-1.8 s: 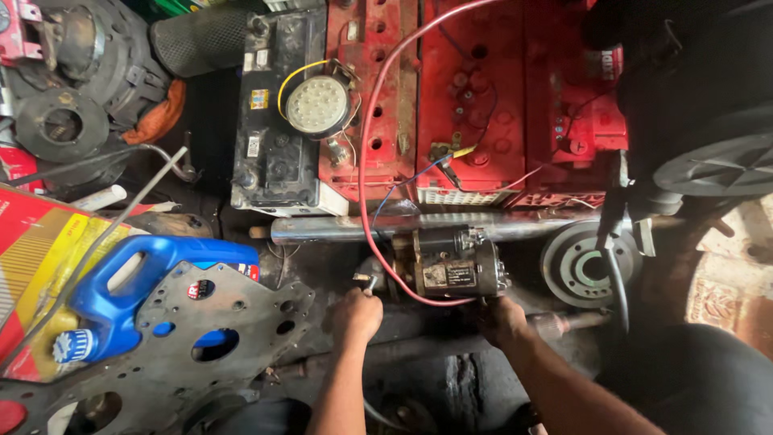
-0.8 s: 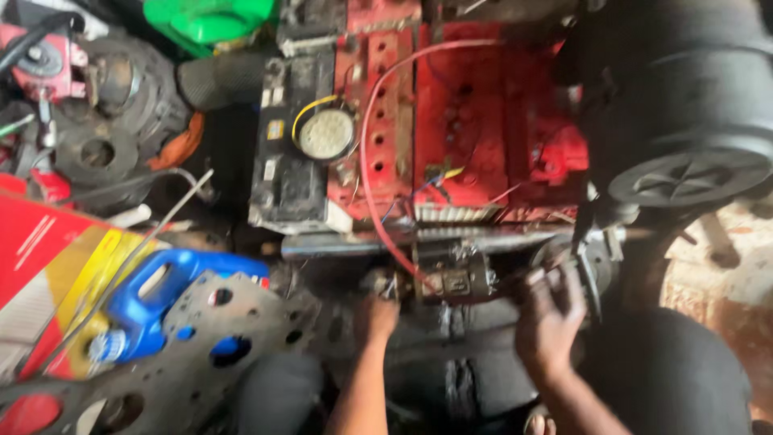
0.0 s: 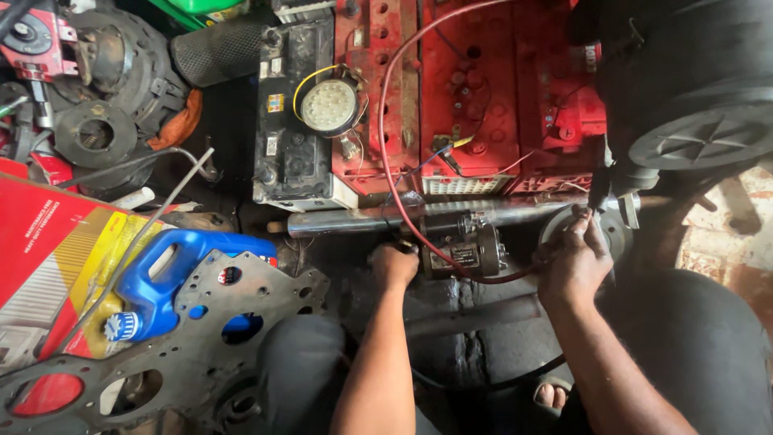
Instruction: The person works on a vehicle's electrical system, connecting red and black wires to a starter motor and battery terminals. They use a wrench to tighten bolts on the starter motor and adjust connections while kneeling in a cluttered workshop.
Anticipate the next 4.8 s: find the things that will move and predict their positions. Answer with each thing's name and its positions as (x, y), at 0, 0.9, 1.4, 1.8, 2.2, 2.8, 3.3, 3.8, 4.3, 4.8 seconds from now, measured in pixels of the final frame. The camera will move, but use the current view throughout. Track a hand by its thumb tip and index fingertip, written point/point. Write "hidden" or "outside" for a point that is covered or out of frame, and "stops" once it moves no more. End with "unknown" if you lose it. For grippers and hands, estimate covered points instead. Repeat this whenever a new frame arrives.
red battery cable: (386, 172) (399, 188) (385, 177) (380, 184) (398, 188) (395, 195) (405, 203) (400, 202) (388, 194) (386, 195)
left hand: (415, 248)/(405, 250) (416, 242)/(407, 256) (416, 243)/(406, 250) (416, 240)/(411, 241) (419, 244)/(415, 264) (418, 247)/(407, 258) (418, 246)/(414, 258) (418, 244)/(410, 254) (415, 249)/(417, 261) (406, 255)/(402, 256)
right hand: (581, 218)/(572, 205) (489, 247)/(483, 266) (527, 204)/(516, 214) (499, 203)/(494, 221) (494, 216)/(490, 239) (480, 229)/(482, 254) (503, 270)/(501, 261) (484, 227)/(488, 250) (480, 226)/(486, 246) (479, 231)/(486, 242)

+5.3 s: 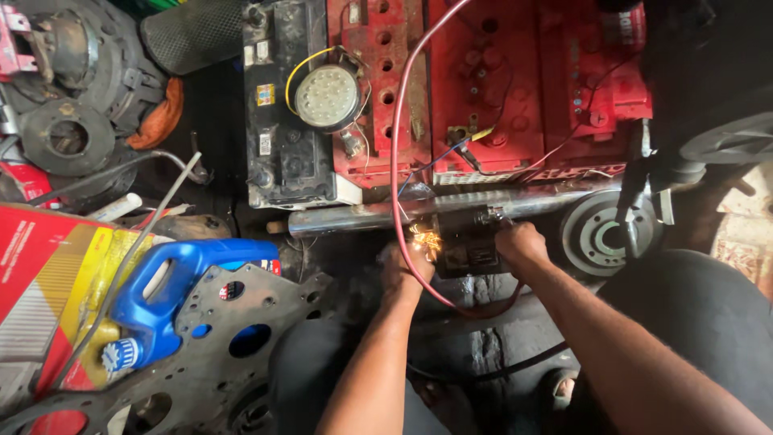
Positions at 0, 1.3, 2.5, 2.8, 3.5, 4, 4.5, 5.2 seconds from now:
red battery cable: (395, 193) (389, 190) (395, 222) (400, 225) (382, 221) (379, 211) stops
black cable with metal lug: (417, 244) (416, 244) (423, 262) (427, 260) (423, 250) stops
left hand: (425, 258)/(420, 250) (428, 244)/(413, 252) (426, 271)/(415, 286) (429, 273)/(424, 275) (425, 257)/(415, 271) (421, 255)/(417, 262) (422, 265)/(412, 267) (422, 263)/(415, 269)
right hand: (501, 228)/(508, 241) (559, 199)/(551, 201) (525, 243)/(520, 250) (508, 251)/(516, 264) (500, 240)/(507, 255) (512, 228)/(502, 231) (512, 235)/(505, 237) (503, 233)/(502, 232)

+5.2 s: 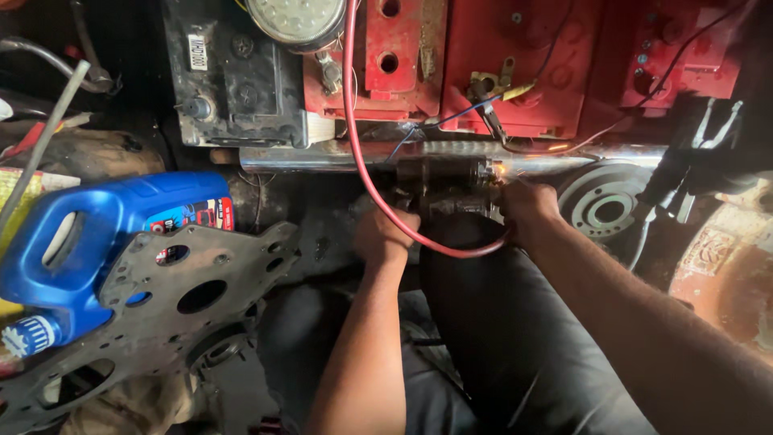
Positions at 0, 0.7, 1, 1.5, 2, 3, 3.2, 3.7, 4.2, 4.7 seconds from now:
red battery cable: (355, 145) (356, 151) (360, 152) (358, 156) (300, 104) (312, 160) (273, 183) (229, 160) (252, 112) (301, 54)
black cable with metal lug: (402, 199) (400, 203) (398, 199) (403, 204) (396, 206) (318, 219) (251, 239) (220, 248) (231, 219) (307, 192)
starter motor: (447, 184) (447, 184) (447, 184) (447, 184) (447, 184) (447, 184) (438, 188) (424, 176) (460, 183) (449, 188)
left hand: (405, 220)/(395, 224) (404, 220)/(393, 222) (403, 217)/(394, 220) (404, 214)/(394, 214) (402, 215)/(391, 209) (350, 213)/(340, 218) (304, 227)/(299, 234) (271, 227)/(269, 239) (288, 212)/(280, 222) (350, 190)/(328, 190)
right hand: (503, 191)/(502, 190) (501, 183)/(497, 185) (509, 185)/(503, 201) (508, 199)/(501, 213) (505, 194)/(503, 214) (515, 269)/(522, 245) (475, 199)/(486, 151) (443, 234)/(442, 196) (472, 207)/(471, 179) (499, 255)/(464, 233)

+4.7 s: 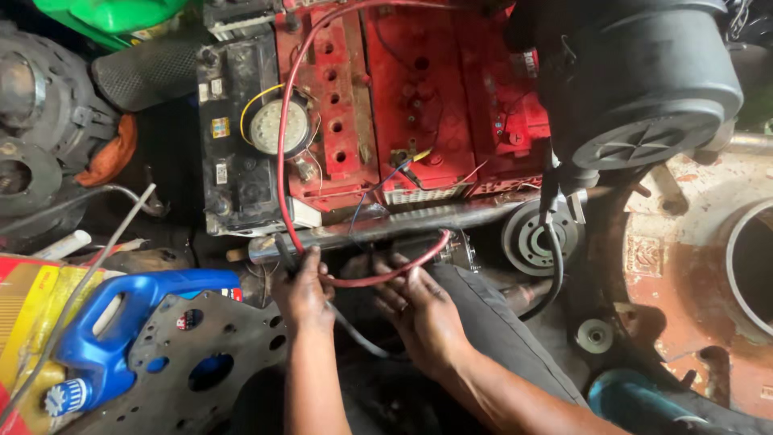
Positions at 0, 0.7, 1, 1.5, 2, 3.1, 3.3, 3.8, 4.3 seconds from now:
red battery cable: (280, 175) (345, 209) (328, 215) (367, 219) (393, 221) (389, 228) (385, 221) (360, 212) (360, 210)
black cable with metal lug: (287, 254) (317, 298) (350, 311) (329, 302) (360, 286) (344, 285) (344, 284) (352, 287) (359, 283)
left hand: (316, 249)/(302, 252) (321, 289)/(328, 300) (371, 307)/(357, 299) (332, 295)/(335, 295) (364, 280)/(360, 293) (347, 281)/(348, 294) (345, 275)/(353, 297) (352, 282)/(353, 295) (354, 275)/(360, 292)
right hand: (414, 271)/(393, 265) (523, 256)/(517, 265) (484, 270)/(481, 275) (508, 274)/(508, 287) (482, 283)/(480, 288) (475, 280)/(468, 283) (477, 279)/(472, 284) (466, 264)/(472, 279) (454, 255)/(460, 266)

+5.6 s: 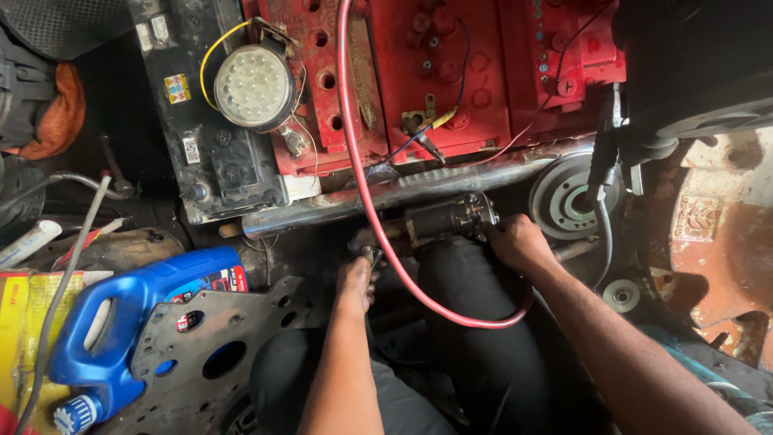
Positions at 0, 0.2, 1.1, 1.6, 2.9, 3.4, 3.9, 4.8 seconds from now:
red battery cable: (360, 179) (359, 179) (357, 177) (357, 179) (359, 187) (360, 187) (364, 194) (357, 189)

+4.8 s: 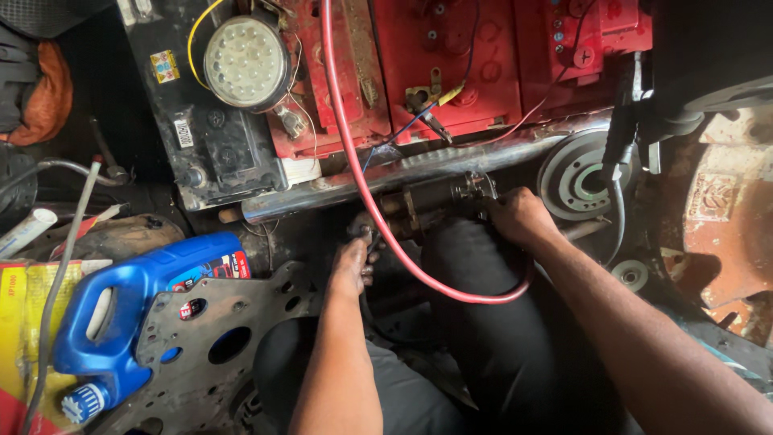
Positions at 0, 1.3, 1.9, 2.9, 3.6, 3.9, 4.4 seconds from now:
red battery cable: (356, 169) (348, 167) (347, 163) (309, 155) (313, 159) stops
black cable with metal lug: (372, 239) (369, 240) (369, 239) (355, 251) stops
left hand: (368, 227)/(379, 249) (365, 228)/(374, 249) (366, 231)/(374, 249) (353, 240)/(357, 251) (358, 240)/(358, 250) stops
right hand: (482, 202)/(497, 216) (480, 198)/(493, 212) (479, 198)/(491, 211) (534, 197)/(529, 199) (512, 192)/(506, 205) (517, 192)/(512, 203) (510, 194)/(502, 204)

